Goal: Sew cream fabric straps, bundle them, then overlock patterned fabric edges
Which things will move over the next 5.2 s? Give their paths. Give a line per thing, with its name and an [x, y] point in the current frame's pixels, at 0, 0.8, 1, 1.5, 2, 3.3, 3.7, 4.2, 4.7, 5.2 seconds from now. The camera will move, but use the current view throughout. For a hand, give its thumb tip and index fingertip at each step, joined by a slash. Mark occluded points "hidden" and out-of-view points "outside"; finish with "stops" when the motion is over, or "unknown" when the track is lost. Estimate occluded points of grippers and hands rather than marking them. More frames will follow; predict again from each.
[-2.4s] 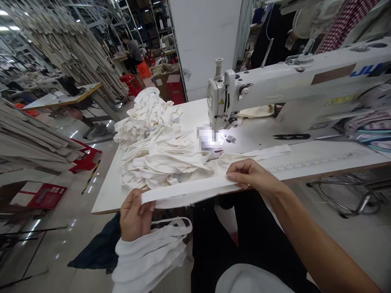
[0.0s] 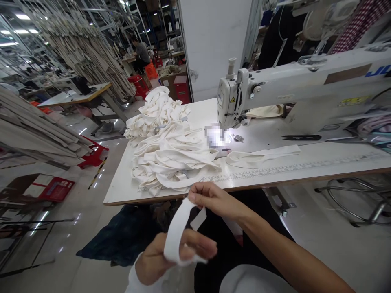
cream fabric strap loop: [179, 228] [189, 215] [187, 211] [190, 213] [196, 210] [195, 203] [177, 164] [138, 82] hidden hidden
cream fabric strap loop: hidden hidden hidden hidden hidden hidden hidden hidden [160, 166] [168, 174]
left hand: [187, 249]/[204, 239] [177, 200]/[175, 207] [175, 200]/[173, 208] [188, 204]/[180, 192] [185, 196]/[182, 203] [189, 189]/[185, 193] [171, 190]/[171, 185] [112, 140]/[100, 129] [135, 179]/[129, 171] [112, 184]/[116, 192]
right hand: [186, 200]/[191, 207] [183, 201]/[189, 205] [186, 199]/[189, 202] [190, 200]/[183, 193] [195, 189]/[197, 198] [194, 185]/[195, 191] [183, 126]/[183, 136] [134, 59]/[136, 57] [162, 151]/[161, 153] [209, 157]/[206, 165]

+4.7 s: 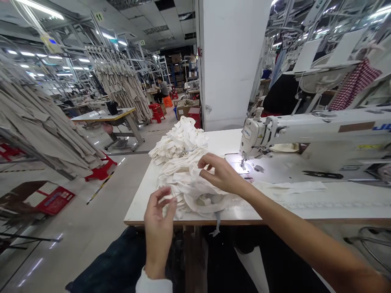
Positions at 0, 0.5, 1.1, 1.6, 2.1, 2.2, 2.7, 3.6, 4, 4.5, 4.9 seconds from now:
cream fabric strap loop: [199, 186] [211, 193] [226, 223] [225, 224] [231, 249] [226, 254] [251, 236] [239, 237] [243, 239] [240, 240] [235, 241]
left hand: [178, 196]/[169, 186] [167, 196]/[167, 205] [220, 211]/[213, 201] [172, 222]/[172, 205] [170, 224]/[177, 217] [182, 236]/[190, 232] [262, 279]/[252, 255] [244, 227]/[236, 233] [233, 222]/[229, 234] [230, 222]/[225, 232] [228, 223]/[222, 232]
right hand: [200, 172]/[200, 173] [246, 182]/[242, 189] [242, 248]/[230, 246] [273, 222]/[281, 241] [269, 252]/[286, 279] [255, 246]/[279, 273] [263, 231]/[242, 196] [245, 225]/[234, 230] [251, 222]/[246, 229] [246, 221]/[242, 228] [233, 220]/[231, 225]

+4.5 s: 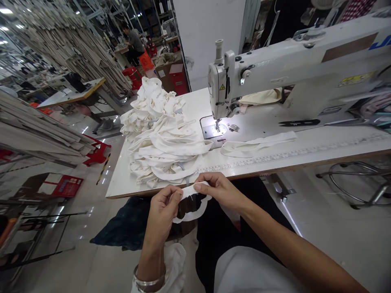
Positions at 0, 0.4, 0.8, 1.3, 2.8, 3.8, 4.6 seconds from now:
cream fabric strap loop: [191, 203] [189, 203] [187, 202] [188, 193] [194, 202] [184, 199] [134, 253]
left hand: [183, 189]/[182, 197] [182, 190]/[182, 197] [179, 190]/[180, 196] [175, 194]/[179, 195] [180, 188]/[176, 196] [180, 197]/[170, 210] [148, 203]/[159, 177]
right hand: [194, 187]/[196, 192] [186, 187]/[188, 191] [187, 185]/[189, 191] [199, 190]/[195, 193] [198, 181]/[204, 190] [204, 184]/[195, 186] [153, 145]/[156, 140]

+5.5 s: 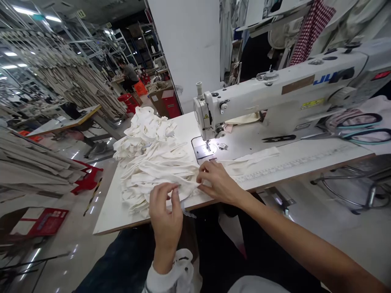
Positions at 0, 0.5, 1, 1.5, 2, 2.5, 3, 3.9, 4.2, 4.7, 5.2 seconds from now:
cream fabric strap loop: [185, 187] [191, 173] [187, 181] [186, 182] [186, 188] [185, 189] [184, 188] [176, 181] [176, 179] [161, 162] [208, 155]
left hand: [175, 189]/[179, 186] [188, 171]/[188, 171] [182, 179]/[181, 184] [180, 181]/[181, 181] [176, 184]/[181, 182] [173, 190]/[180, 184] [171, 187]/[177, 185] [165, 179]/[157, 196] [162, 178]/[157, 195] [145, 167]/[149, 175] [198, 151]/[198, 159]
right hand: [198, 186]/[199, 184] [192, 168]/[194, 169] [191, 175]/[192, 181] [192, 175]/[190, 176] [186, 185]/[189, 192] [188, 184]/[192, 188] [186, 180]/[188, 185] [189, 171]/[191, 181] [188, 168]/[188, 177] [177, 149]/[177, 158] [219, 147]/[228, 158]

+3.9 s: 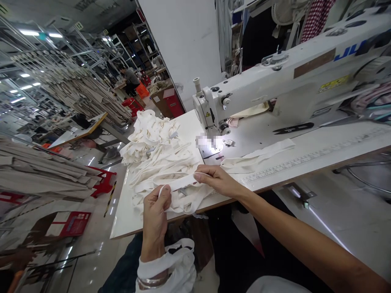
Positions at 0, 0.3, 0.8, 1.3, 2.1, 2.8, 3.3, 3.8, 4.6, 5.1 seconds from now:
cream fabric strap loop: [181, 186] [182, 184] [163, 169] [213, 155] [218, 151] [216, 149] [142, 119] [136, 125] hidden hidden
cream fabric strap loop: hidden hidden hidden hidden hidden hidden hidden [161, 186] [154, 195] [183, 208]
left hand: [170, 184]/[164, 202] [166, 184]/[164, 202] [148, 176]/[153, 182] [202, 152]/[203, 160] [207, 152]/[206, 158] [209, 145]/[206, 151] [161, 161]/[161, 163] [150, 168]/[150, 164] [126, 206]/[120, 208] [167, 196]/[169, 202]
right hand: [194, 175]/[198, 185] [193, 172]/[194, 181] [178, 155]/[180, 163] [225, 145]/[236, 157] [230, 144]/[240, 143] [225, 144]/[234, 153] [116, 62]/[125, 81] [117, 102]/[116, 102] [178, 172]/[184, 178] [185, 202]/[192, 201]

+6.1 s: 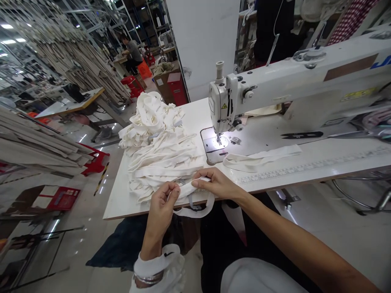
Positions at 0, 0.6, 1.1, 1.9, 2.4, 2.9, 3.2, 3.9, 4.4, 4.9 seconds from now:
cream fabric strap loop: [193, 199] [190, 202] [193, 201] [162, 213] [154, 218] [152, 233] [166, 232] [157, 228] [163, 257] [152, 255]
cream fabric strap loop: hidden hidden hidden [180, 197] [184, 195] [177, 200] [195, 215] [187, 205] [179, 228] [171, 198]
left hand: [181, 186]/[180, 193] [179, 194]/[176, 190] [183, 203]/[188, 208] [164, 186]/[166, 185] [166, 190]/[167, 196] [179, 203]/[169, 190] [190, 201]/[191, 199] [175, 196]/[174, 200] [181, 216]/[189, 219] [180, 195]/[178, 183]
right hand: [191, 183]/[193, 186] [196, 188]/[190, 191] [197, 187]/[193, 187] [195, 203]/[196, 205] [197, 190]/[195, 177] [187, 199]/[180, 198] [190, 206]/[183, 196] [188, 189]/[193, 193] [179, 198]/[182, 203] [177, 162]/[175, 161]

